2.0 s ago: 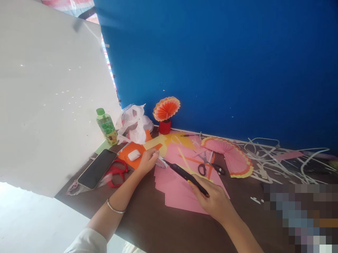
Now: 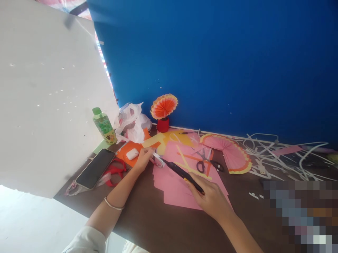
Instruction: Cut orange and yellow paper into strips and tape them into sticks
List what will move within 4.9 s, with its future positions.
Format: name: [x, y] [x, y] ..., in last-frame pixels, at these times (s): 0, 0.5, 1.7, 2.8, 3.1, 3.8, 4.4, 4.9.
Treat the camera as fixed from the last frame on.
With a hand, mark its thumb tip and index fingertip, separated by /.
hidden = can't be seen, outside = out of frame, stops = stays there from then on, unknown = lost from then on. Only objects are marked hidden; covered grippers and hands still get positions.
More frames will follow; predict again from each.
black and yellow utility knife: [185, 176] [185, 175] [185, 176] [185, 175] [184, 175] [190, 170] stops
right hand: [189, 183]/[186, 174] [189, 182]/[185, 174] [189, 182]/[185, 174] [189, 182]/[184, 174] [188, 183]/[185, 176] [195, 176]/[191, 170] stops

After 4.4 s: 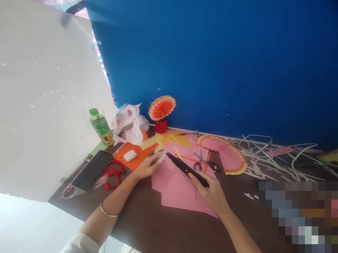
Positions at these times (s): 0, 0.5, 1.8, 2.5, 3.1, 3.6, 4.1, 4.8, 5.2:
black and yellow utility knife: [187, 169] [186, 170] [228, 155] [240, 171] stops
white tape roll: [159, 157] [159, 159] [157, 151] [178, 169] [180, 174] [178, 174] stops
left hand: [162, 162]/[162, 164] [163, 162]/[163, 165] [161, 160]/[163, 160] [172, 178]/[175, 180] [178, 184]/[179, 179] [180, 187]/[181, 186] [179, 185]/[176, 188] [180, 178]/[181, 182] [178, 180]/[181, 184]
right hand: [191, 176]/[189, 172] [191, 178]/[190, 172] [224, 168]/[231, 155] [181, 177]/[181, 174] [188, 175]/[187, 164] [192, 175]/[191, 166] [189, 182]/[182, 177] [183, 187]/[179, 180] [185, 184]/[180, 179]

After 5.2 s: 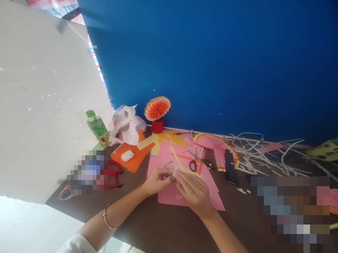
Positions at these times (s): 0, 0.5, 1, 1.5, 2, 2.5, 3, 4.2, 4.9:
white tape roll: [171, 171] [169, 165] [160, 160] [160, 158] [146, 147] stops
piece of white tape: hidden [186, 169] [190, 167] [189, 167] [189, 161] [180, 169] [175, 170] [189, 158] [189, 162]
left hand: [173, 177]/[176, 181] [170, 179]/[172, 180] [158, 169]/[166, 171] [156, 166]/[164, 168] [147, 159]/[152, 148] [170, 169]/[173, 166] [173, 173]/[175, 172] [171, 163]/[169, 163] [178, 167]/[177, 166]
right hand: [180, 181]/[175, 176] [196, 172]/[193, 168] [198, 174]/[196, 171] [199, 174]/[198, 172] [205, 165]/[203, 164] [188, 171]/[186, 171] [182, 178]/[175, 176] [193, 166]/[194, 167] [193, 168]/[194, 170]

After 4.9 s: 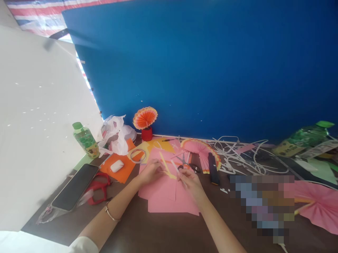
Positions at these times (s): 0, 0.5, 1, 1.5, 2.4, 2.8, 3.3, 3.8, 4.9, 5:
piece of white tape: [175, 167] [168, 169] [168, 169] [169, 169] [168, 169] [166, 172] stops
left hand: [166, 173]/[165, 173] [164, 171]/[162, 170] [161, 166]/[161, 163] [163, 169]/[160, 164] [162, 167]/[160, 162] [163, 168]/[162, 163] stops
right hand: [179, 173]/[180, 175] [174, 174]/[174, 177] [173, 174]/[174, 177] [173, 174]/[173, 178] [172, 175]/[173, 177] stops

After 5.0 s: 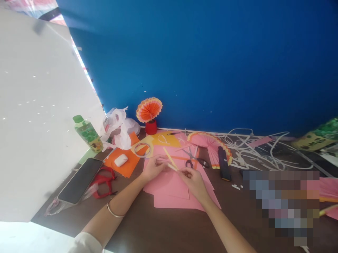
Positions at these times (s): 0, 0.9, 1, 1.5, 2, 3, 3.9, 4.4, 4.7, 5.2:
piece of white tape: [173, 167] [172, 166] [171, 165] [170, 163] [167, 161] [162, 157] [160, 162] [161, 159] [164, 161] [163, 168]
yellow paper strip: [176, 170] [178, 171] [178, 170] [176, 169] [175, 169] [173, 168] [174, 171] [173, 169] [173, 173] [167, 177]
left hand: [170, 162]/[168, 160] [171, 164]/[169, 159] [173, 167]/[172, 160] [167, 159]/[164, 156] [171, 162]/[172, 164] [171, 161]/[172, 163] [173, 164]/[176, 167] [163, 155]/[169, 158] [156, 152]/[163, 154] [147, 156]/[149, 155]
right hand: [179, 172]/[178, 174] [177, 171]/[177, 174] [177, 171]/[177, 174] [178, 171]/[177, 169] [177, 170]/[176, 170] [179, 170]/[179, 171] [183, 168]/[181, 169] [181, 170]/[179, 172] [181, 171]/[178, 171] [192, 166]/[186, 169]

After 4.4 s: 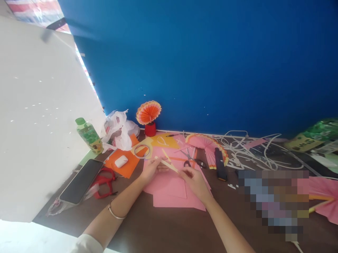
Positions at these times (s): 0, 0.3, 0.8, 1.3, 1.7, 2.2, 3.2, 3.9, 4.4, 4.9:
black and yellow utility knife: [220, 164] [220, 164] [220, 164] [220, 164] [220, 163] [217, 156] [171, 171] stops
white tape roll: [142, 151] [142, 151] [142, 151] [161, 157] [164, 157] [161, 160] [150, 158] stops
piece of white tape: [161, 160] [163, 162] [162, 169] hidden hidden hidden hidden hidden hidden hidden
yellow paper strip: [171, 167] [171, 170] [166, 174] stops
left hand: [162, 156]/[167, 159] [156, 152]/[162, 155] [146, 157]/[148, 156] [163, 165]/[163, 166] [163, 165]/[162, 168] [155, 159]/[157, 159] [149, 155]/[149, 155] [148, 156]/[149, 156] [149, 154]/[146, 156] [149, 152]/[144, 156]
right hand: [179, 170]/[178, 173] [179, 171]/[176, 172] [189, 166]/[184, 169] [179, 172]/[180, 175] [213, 165]/[217, 160] [216, 160]/[216, 156] [176, 177]/[173, 167] stops

